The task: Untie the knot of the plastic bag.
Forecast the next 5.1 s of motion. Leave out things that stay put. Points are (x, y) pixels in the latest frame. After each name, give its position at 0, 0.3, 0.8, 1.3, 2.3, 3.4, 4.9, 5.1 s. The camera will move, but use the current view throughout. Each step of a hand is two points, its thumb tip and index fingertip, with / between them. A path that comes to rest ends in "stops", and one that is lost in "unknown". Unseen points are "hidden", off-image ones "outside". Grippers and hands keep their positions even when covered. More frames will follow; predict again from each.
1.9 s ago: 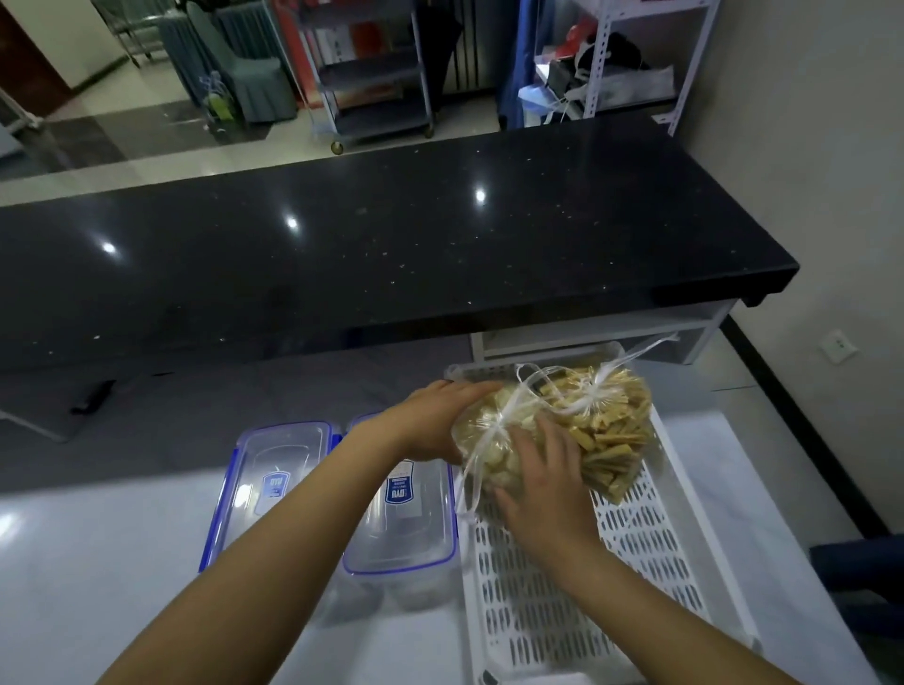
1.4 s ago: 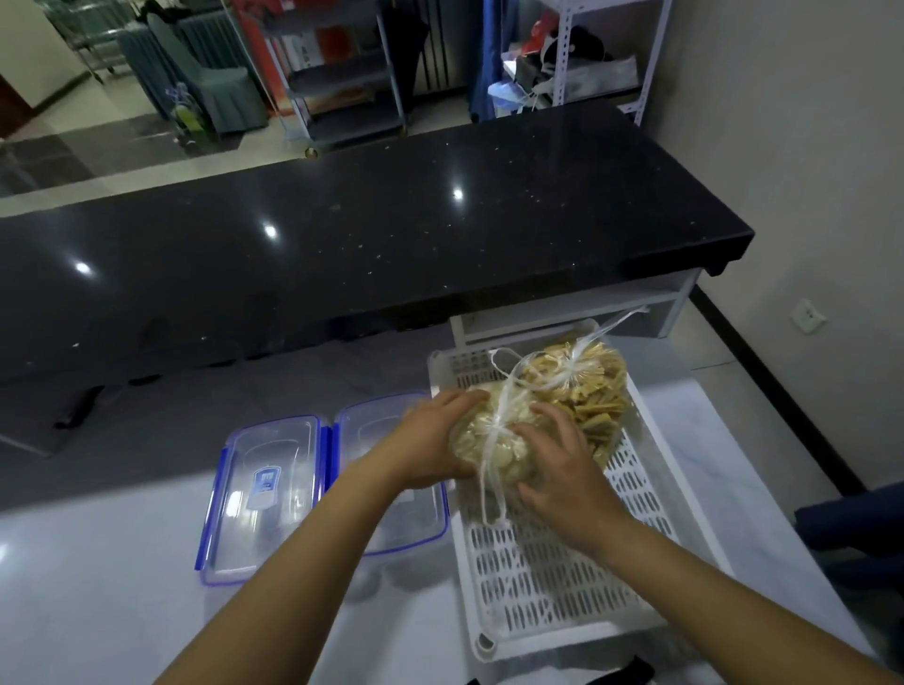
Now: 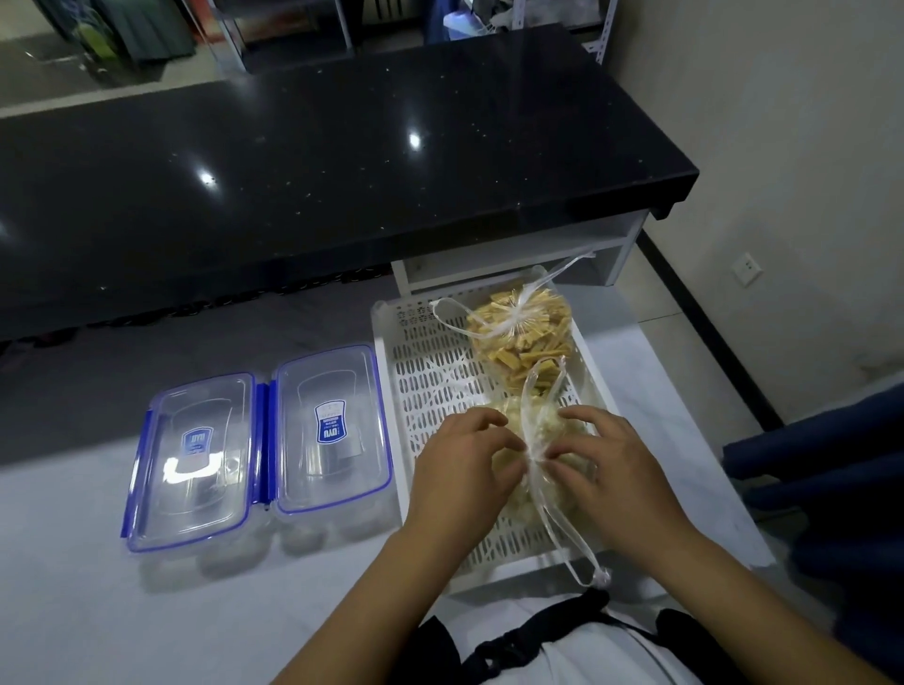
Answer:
plastic bag of pale round snacks: (534, 459) (532, 460) (540, 481) (543, 495) (537, 483) (541, 501) (537, 473) (537, 473)
left hand: (527, 452)/(528, 441) (517, 448)/(519, 445) (486, 475)/(486, 465) (513, 452)/(521, 443) (549, 411)/(538, 408) (382, 503)/(457, 430) (518, 302)/(528, 298) (516, 307)/(519, 307)
right hand: (547, 462)/(540, 458) (552, 446)/(548, 448) (601, 463)/(595, 457) (552, 449)/(548, 440) (617, 416)/(632, 409) (749, 403)/(646, 387) (529, 326)/(522, 311) (534, 322)/(528, 321)

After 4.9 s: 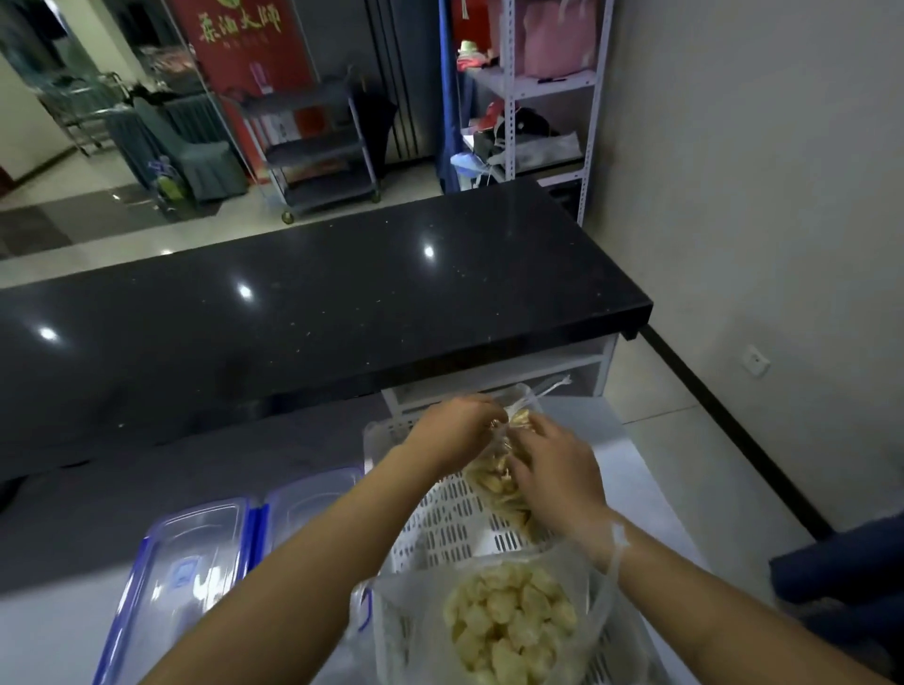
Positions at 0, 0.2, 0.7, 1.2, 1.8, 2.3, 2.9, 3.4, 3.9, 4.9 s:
plastic bag of yellow stick snacks: (500, 470) (500, 476) (503, 473) (494, 499) (498, 492) (504, 489) (495, 494) (477, 491) (475, 482) (481, 446)
left hand: (496, 426)/(507, 420) (495, 430)/(499, 429) (495, 435)/(506, 410) (481, 480)/(477, 474) (454, 477)/(450, 476) (479, 442)/(474, 436) (470, 465)/(469, 457) (412, 457)/(409, 406) (346, 414)/(359, 391) (381, 343)/(402, 331)
right hand: (506, 450)/(500, 434) (512, 445)/(507, 443) (516, 441)/(511, 427) (501, 492)/(494, 481) (527, 456)/(521, 455) (492, 441)/(490, 441) (477, 463)/(476, 459) (503, 450)/(518, 467) (567, 373)/(564, 372) (605, 266)/(550, 290)

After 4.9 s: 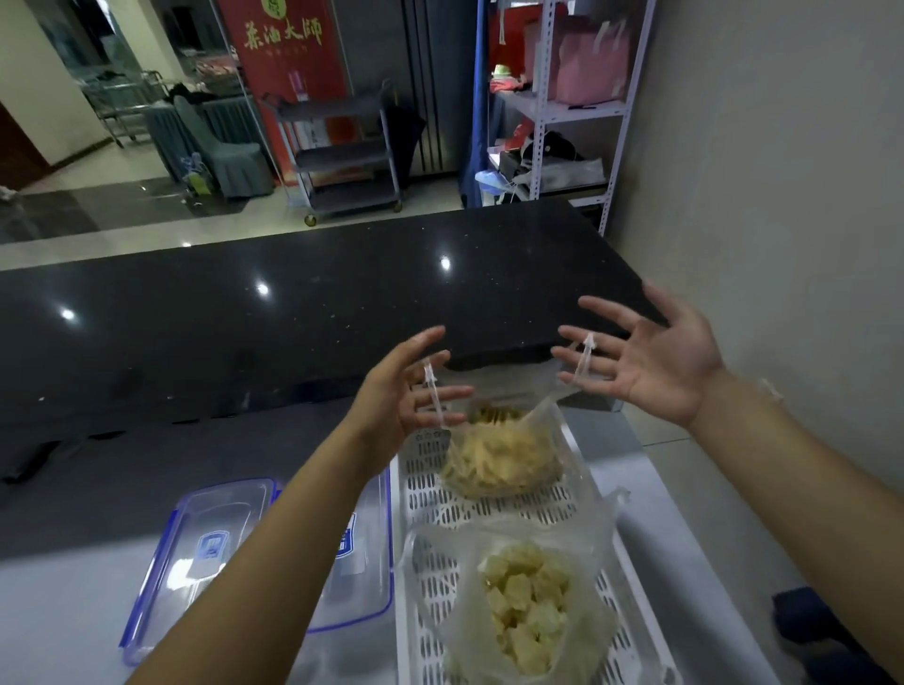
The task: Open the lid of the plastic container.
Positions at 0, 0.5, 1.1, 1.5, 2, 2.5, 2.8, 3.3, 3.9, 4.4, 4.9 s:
clear lid with blue rim: (209, 554) (209, 554) (209, 554) (209, 554) (124, 649) outside (144, 683) (157, 682) outside (42, 639) outside
clear container with blue latches: (206, 571) (206, 571) (206, 571) (206, 571) (117, 671) outside outside outside outside (55, 662) (41, 640)
left hand: (433, 334)/(446, 327) (441, 411)/(419, 354) (222, 673)/(167, 608) (170, 668)/(150, 579) outside/(38, 684) outside outside outside outside outside outside
right hand: (645, 280)/(587, 300) (550, 358)/(543, 321) outside/(260, 626) (185, 678)/(208, 579) outside/(151, 653) outside outside/(202, 683) outside/(217, 682) outside outside/(63, 641) outside

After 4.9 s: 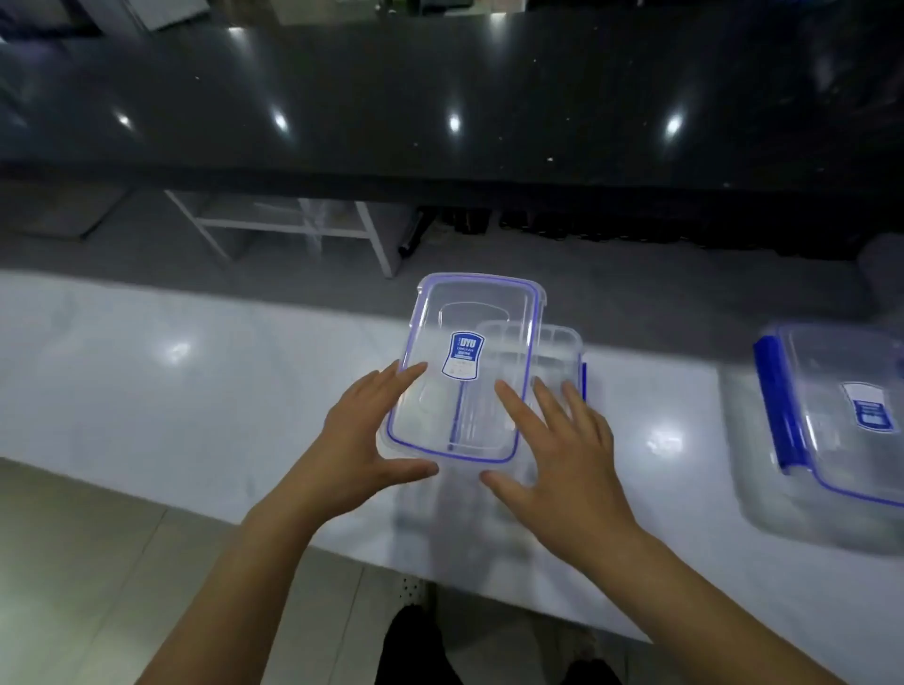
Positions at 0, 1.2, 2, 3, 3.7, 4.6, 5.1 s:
clear lid with blue rim: (466, 364) (288, 369) stops
clear container with blue latches: (520, 400) (520, 400) (492, 402) (499, 399) stops
clear lid with blue rim: (855, 410) (855, 410) (855, 410) (761, 518) (772, 525) (787, 431) (742, 399)
clear container with blue latches: (847, 429) (847, 429) (847, 429) (733, 528) (737, 435) stops
left hand: (441, 466)/(429, 364) (291, 402)/(298, 352) (427, 383)/(433, 354) (699, 551)/(683, 483) (662, 538)/(660, 468) (747, 519)/(718, 413) (691, 502)/(674, 387)
right hand: (477, 466)/(508, 374) (365, 394)/(413, 345) (571, 416)/(601, 388) (857, 606)/(870, 561) (881, 641)/outside (803, 537)/(822, 437) (751, 523)/(797, 421)

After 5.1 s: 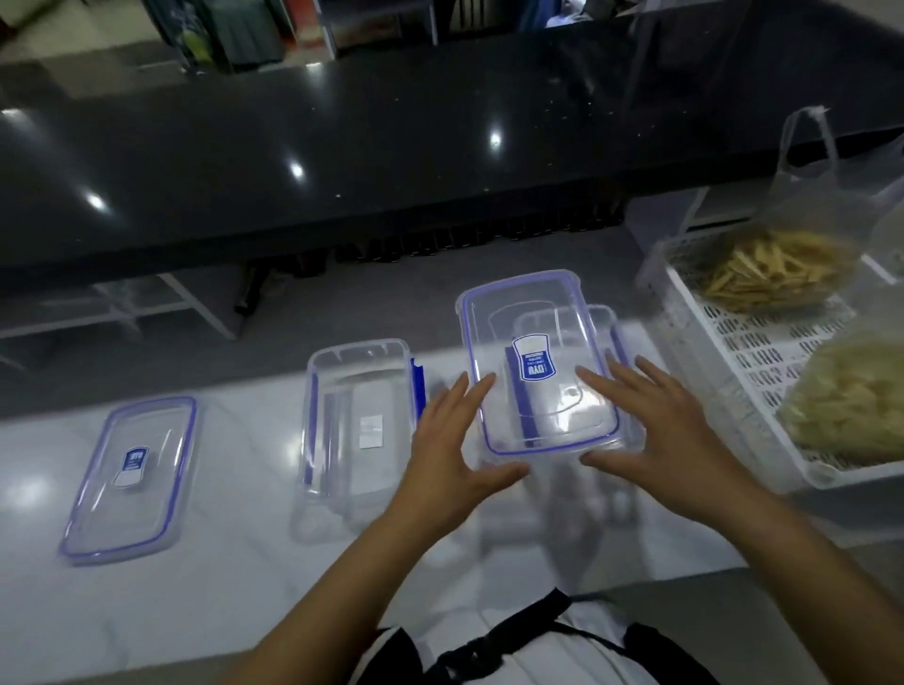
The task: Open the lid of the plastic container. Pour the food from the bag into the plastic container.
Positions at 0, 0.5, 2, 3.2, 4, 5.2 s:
plastic bag of pale round snacks: (847, 395) (847, 395) (847, 395) (847, 395) (895, 371) outside
clear lid with blue rim: (534, 362) (156, 440) (148, 447) stops
left hand: (528, 462)/(489, 368) (136, 561)/(99, 463) (75, 566)/(89, 462) outside outside outside
right hand: (577, 461)/(581, 366) (181, 534)/(187, 439) (119, 564)/(182, 482) outside outside outside

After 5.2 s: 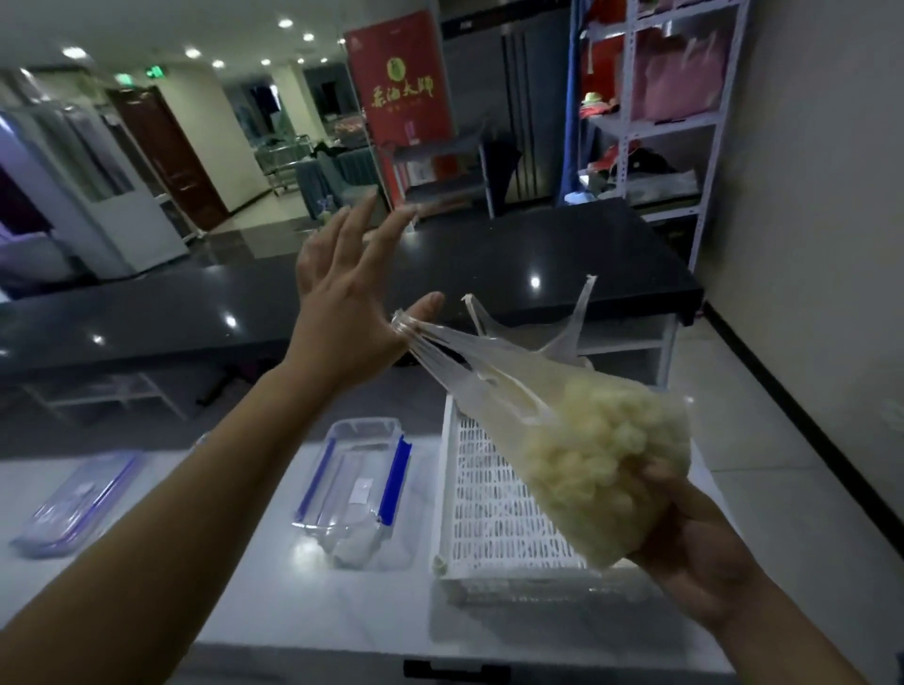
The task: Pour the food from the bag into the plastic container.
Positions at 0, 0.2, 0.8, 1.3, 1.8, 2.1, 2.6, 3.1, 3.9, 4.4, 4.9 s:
plastic bag of pale round snacks: (593, 452) (563, 448) (501, 460) (472, 450) (481, 461) (480, 467) (472, 483) (475, 447) (471, 448) (467, 444) (468, 434)
left hand: (438, 294)/(408, 205) (377, 346)/(351, 281) (331, 397)/(303, 354) (308, 401)/(283, 367) (322, 409)/(308, 377) (319, 389)/(313, 354) (326, 386)/(323, 351) (319, 419)/(300, 394) (322, 426)/(316, 413) (317, 425)/(311, 411) (313, 420)/(308, 403)
right hand: (635, 461)/(601, 438) (577, 459)/(567, 419) (477, 453)/(481, 430) (411, 442)/(430, 418) (427, 441)/(434, 419) (448, 447)/(461, 433) (449, 440)/(463, 453) (420, 409)/(428, 395) (413, 408)/(421, 396) (405, 408)/(415, 392) (403, 397)/(414, 388)

